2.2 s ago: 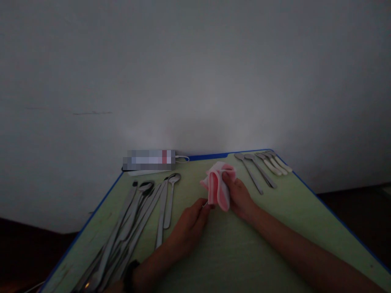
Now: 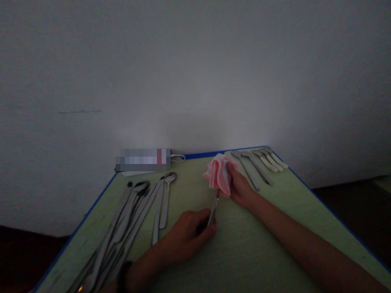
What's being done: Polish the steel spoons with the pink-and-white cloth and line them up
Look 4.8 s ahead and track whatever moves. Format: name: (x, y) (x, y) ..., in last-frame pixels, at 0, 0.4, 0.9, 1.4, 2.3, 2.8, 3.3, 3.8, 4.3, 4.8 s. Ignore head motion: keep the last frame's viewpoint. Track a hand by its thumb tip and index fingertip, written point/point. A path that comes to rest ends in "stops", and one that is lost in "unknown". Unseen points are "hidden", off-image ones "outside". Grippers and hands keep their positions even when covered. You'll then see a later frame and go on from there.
left hand: (216, 226)/(210, 236) (216, 220)/(215, 228) (218, 228)/(211, 237) (218, 232)/(214, 235) (213, 233)/(210, 235) (209, 229)/(209, 234) (213, 227)/(211, 232) (207, 228)/(208, 236) (216, 223)/(214, 227) (219, 230)/(216, 229)
right hand: (228, 163)/(220, 166) (220, 169)/(216, 172) (225, 165)/(219, 167) (223, 167)/(218, 168) (224, 166)/(218, 168) (223, 166)/(218, 171) (222, 168)/(217, 172) (221, 169)/(217, 167) (225, 166)/(220, 169) (223, 169)/(218, 169)

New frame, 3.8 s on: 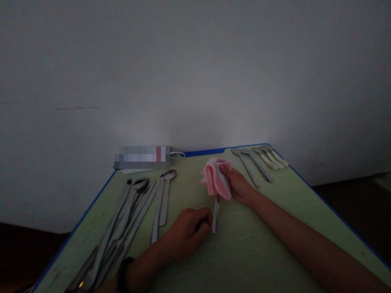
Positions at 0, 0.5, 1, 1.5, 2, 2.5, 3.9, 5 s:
steel spoon: (218, 197) (219, 194) (221, 195) (221, 194) (218, 195) (218, 201) (212, 187) (218, 200)
left hand: (207, 225)/(207, 234) (216, 221)/(213, 225) (219, 227)/(216, 226) (216, 231)/(211, 234) (214, 227)/(207, 233) (213, 239)/(208, 240) (210, 210)/(213, 217) (219, 234)/(212, 236)

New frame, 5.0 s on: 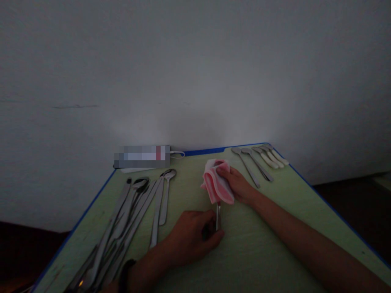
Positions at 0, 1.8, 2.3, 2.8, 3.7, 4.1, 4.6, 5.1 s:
steel spoon: (218, 199) (218, 199) (218, 200) (217, 199) (215, 188) (216, 199) (218, 196) (212, 185)
left hand: (219, 233)/(212, 235) (220, 233)/(212, 235) (219, 233)/(213, 235) (218, 233)/(212, 235) (217, 222)/(213, 229) (212, 230)/(207, 240) (218, 231)/(210, 239) (212, 211)/(209, 221)

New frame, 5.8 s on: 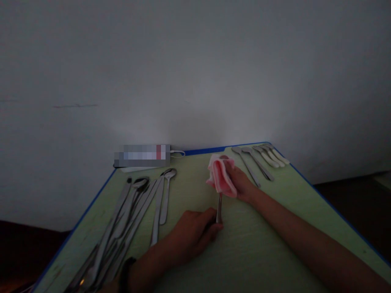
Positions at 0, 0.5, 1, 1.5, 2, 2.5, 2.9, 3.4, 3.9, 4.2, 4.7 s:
pink-and-white cloth: (221, 176) (218, 184) (216, 184) (218, 176) (216, 178) (218, 182) (218, 177) (218, 177) (222, 185) (223, 204) (225, 201)
steel spoon: (221, 193) (216, 184) (215, 181) (218, 193) (216, 197) (216, 196) (217, 197) (219, 183) (224, 185) (212, 192) (207, 189)
left hand: (220, 227)/(214, 233) (216, 217)/(215, 225) (215, 209)/(213, 217) (215, 227)/(206, 234) (212, 232)/(202, 236) (212, 231)/(204, 235) (211, 232)/(203, 236) (214, 210)/(212, 218) (206, 198)/(206, 203) (202, 193)/(203, 198) (190, 183)/(193, 198)
right hand: (224, 162)/(217, 165) (218, 172)/(213, 176) (220, 168)/(214, 175) (225, 161)/(217, 163) (225, 162)/(218, 164) (218, 171)/(213, 170) (223, 163)/(214, 167) (222, 165)/(216, 169) (219, 173)/(215, 181) (210, 196)/(214, 202) (212, 193)/(213, 199)

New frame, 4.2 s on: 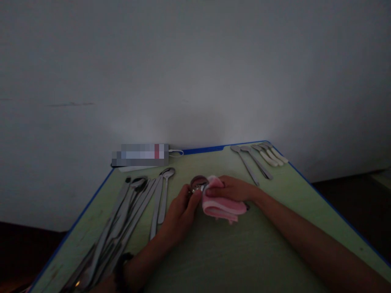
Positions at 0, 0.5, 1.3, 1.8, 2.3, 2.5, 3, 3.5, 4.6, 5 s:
pink-and-white cloth: (222, 203) (223, 199) (228, 195) (229, 197) (228, 201) (227, 200) (228, 196) (227, 197) (225, 194) (224, 192)
steel spoon: (211, 191) (205, 188) (207, 188) (208, 189) (212, 193) (209, 192) (199, 186) (204, 188) (187, 183) (176, 178)
left hand: (201, 192)/(201, 197) (188, 182)/(191, 197) (192, 188)/(189, 174) (194, 190)/(193, 176) (204, 199)/(203, 182) (196, 191)/(196, 178) (178, 182)/(183, 171) (193, 188)/(187, 173) (193, 186)/(196, 182) (190, 183)/(190, 178)
right hand: (209, 195)/(212, 201) (210, 192)/(212, 198) (217, 188)/(216, 193) (217, 190)/(215, 193) (214, 195)/(219, 201) (214, 193)/(217, 199) (216, 189)/(215, 194) (215, 189)/(213, 193) (214, 186)/(213, 192) (215, 184)/(214, 190)

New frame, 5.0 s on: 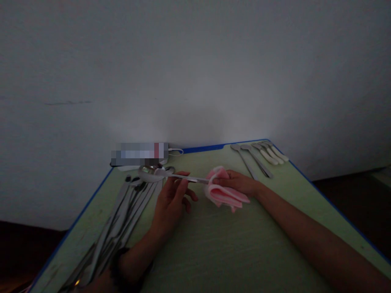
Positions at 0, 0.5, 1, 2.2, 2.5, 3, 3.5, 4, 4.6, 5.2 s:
pink-and-white cloth: (224, 190) (218, 181) (215, 177) (216, 174) (217, 173) (219, 167) (216, 170) (210, 168) (206, 169) (206, 169)
steel spoon: (176, 177) (180, 180) (195, 189) (210, 198) (212, 191) (219, 189) (215, 184) (212, 181) stops
left hand: (190, 182)/(190, 176) (187, 182)/(190, 186) (199, 189)/(201, 197) (210, 204)/(214, 210) (210, 205)/(216, 205) (215, 222)/(215, 228) (213, 212)/(217, 219) (213, 209)/(211, 219) stops
right hand: (215, 183)/(214, 188) (222, 161)/(209, 172) (219, 167)/(214, 166) unknown

